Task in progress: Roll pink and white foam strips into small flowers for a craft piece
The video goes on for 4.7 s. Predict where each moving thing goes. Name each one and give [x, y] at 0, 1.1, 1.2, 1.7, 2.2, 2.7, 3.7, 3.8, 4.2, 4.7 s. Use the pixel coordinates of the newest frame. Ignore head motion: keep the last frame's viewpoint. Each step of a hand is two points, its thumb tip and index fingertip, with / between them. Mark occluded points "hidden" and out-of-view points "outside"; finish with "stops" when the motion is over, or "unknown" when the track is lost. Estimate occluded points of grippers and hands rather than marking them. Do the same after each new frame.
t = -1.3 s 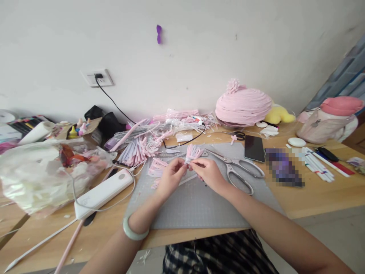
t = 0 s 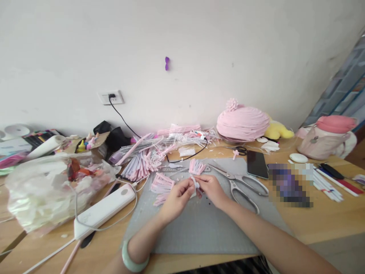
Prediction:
pale pink-white flexible fuzzy strip: [195, 186] [191, 182] [194, 178] [194, 184] [194, 191] [190, 191] [187, 190] [183, 193] [182, 190] [190, 183]
left hand: [195, 185]/[195, 195] [181, 173]/[176, 179] [181, 173]/[177, 180] [191, 188]/[195, 186] [192, 196]/[195, 197] [194, 190]/[189, 192] [191, 180]/[190, 189] [192, 182]/[189, 189] [190, 186]/[185, 192] [190, 180]/[191, 186]
right hand: [193, 178]/[189, 184] [204, 190]/[209, 194] [208, 182]/[213, 187] [194, 182]/[197, 190] [195, 192]/[202, 195] [195, 191]/[197, 198] [193, 184]/[193, 186] [193, 183]/[193, 184] [200, 183]/[194, 185] [190, 185]/[191, 189]

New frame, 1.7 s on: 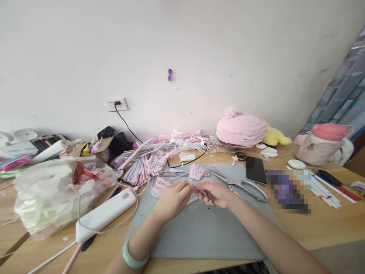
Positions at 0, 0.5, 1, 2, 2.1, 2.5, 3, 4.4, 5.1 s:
pale pink-white flexible fuzzy strip: [193, 188] [193, 195] [189, 194] [186, 193] [182, 196] [182, 193] [189, 186] [197, 187] [216, 211]
thin straight white stick: [192, 200] [192, 200] [192, 200] [192, 200] [192, 200] [192, 200] [192, 200] [188, 167] [208, 182]
left hand: [190, 191]/[194, 190] [191, 200]/[194, 201] [193, 193]/[189, 196] [190, 183]/[189, 192] [191, 185]/[189, 193] [189, 189]/[185, 195] [189, 183]/[190, 190] [180, 178]/[181, 182] [188, 188]/[188, 197]
right hand: [193, 186]/[196, 193] [194, 195]/[201, 198] [194, 194]/[196, 201] [192, 187]/[193, 190] [193, 186]/[192, 188] [198, 186]/[193, 188] [190, 188]/[191, 193] [195, 195]/[196, 197] [190, 193]/[195, 198]

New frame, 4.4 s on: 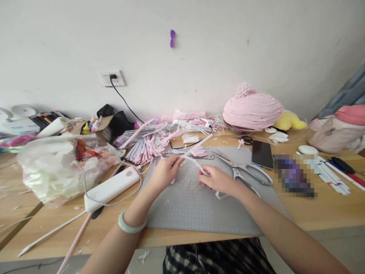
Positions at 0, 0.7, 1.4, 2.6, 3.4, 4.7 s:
pale pink-white flexible fuzzy strip: [201, 169] [220, 193] [199, 181] [225, 188] [200, 172] [197, 170]
thin straight white stick: [193, 148] [215, 165] [212, 185] [219, 177] [203, 162] [201, 164]
left hand: [183, 159]/[184, 164] [191, 170]/[192, 179] [193, 185]/[190, 190] [195, 180]/[196, 180] [187, 169]/[188, 165] [188, 171]/[190, 168]
right hand: [198, 177]/[200, 179] [194, 175]/[199, 179] [199, 178]/[202, 182] [198, 179]/[201, 182] [196, 168]/[195, 172] [199, 170]/[200, 175]

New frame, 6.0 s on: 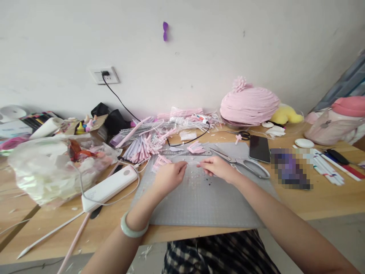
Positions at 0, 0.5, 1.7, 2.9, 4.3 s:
thin straight white stick: [198, 161] [205, 158] [203, 157] [201, 154] [200, 158]
left hand: [185, 167]/[187, 167] [188, 161]/[192, 163] [190, 164]/[186, 170] [186, 164]/[185, 162] [191, 165]/[179, 176]
right hand: [198, 165]/[198, 172] [193, 168]/[192, 172] [197, 161]/[200, 170] [198, 159]/[196, 164] [196, 163]/[208, 170]

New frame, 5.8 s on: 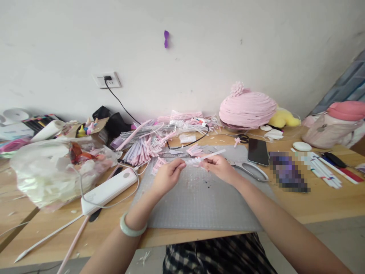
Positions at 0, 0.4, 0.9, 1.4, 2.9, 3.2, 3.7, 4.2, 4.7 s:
pale pink-white flexible fuzzy strip: [194, 161] [197, 178] [195, 171] [196, 166] [193, 166] [200, 157] [193, 162] [191, 162] [189, 161]
thin straight white stick: [202, 158] [210, 176] [197, 172] [186, 169] [186, 167] [178, 162] [166, 172] stops
left hand: [184, 165]/[183, 171] [189, 178]/[184, 188] [187, 174]/[186, 175] [181, 175]/[184, 170] [183, 170]/[181, 156] [175, 165]/[172, 169] [193, 171]/[192, 158] [188, 162]/[184, 153] [184, 162]/[180, 157]
right hand: [199, 164]/[200, 170] [205, 177]/[205, 182] [202, 171]/[204, 170] [206, 161]/[207, 163] [200, 161]/[203, 164] [210, 152]/[212, 155] [202, 157]/[203, 162] [198, 161]/[200, 164] [198, 162]/[198, 164]

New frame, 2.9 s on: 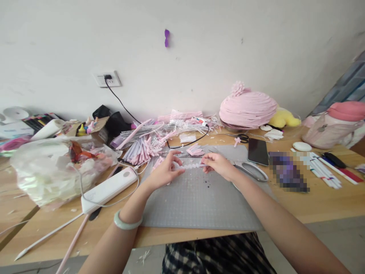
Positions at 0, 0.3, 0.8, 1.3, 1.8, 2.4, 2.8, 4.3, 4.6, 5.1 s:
pale pink-white flexible fuzzy strip: [193, 165] [200, 157] [193, 162] [191, 161] [189, 161] [190, 158] [191, 159] [186, 164] [186, 161] [189, 161]
thin straight white stick: [186, 167] [178, 161] [166, 172] stops
left hand: [183, 169]/[181, 155] [175, 164]/[171, 168] [193, 171]/[192, 157] [188, 162]/[184, 152] [184, 161]/[180, 156] [183, 160]/[181, 156] [184, 160]/[182, 157] [190, 166]/[183, 165] [180, 159]/[180, 159] [184, 162]/[182, 160]
right hand: [200, 161]/[203, 163] [210, 152]/[212, 154] [202, 157]/[203, 161] [198, 160]/[200, 164] [198, 161]/[198, 163] [203, 158]/[200, 159] [203, 157]/[202, 155] [198, 167]/[193, 169] [199, 165]/[194, 166] [200, 163]/[195, 166]

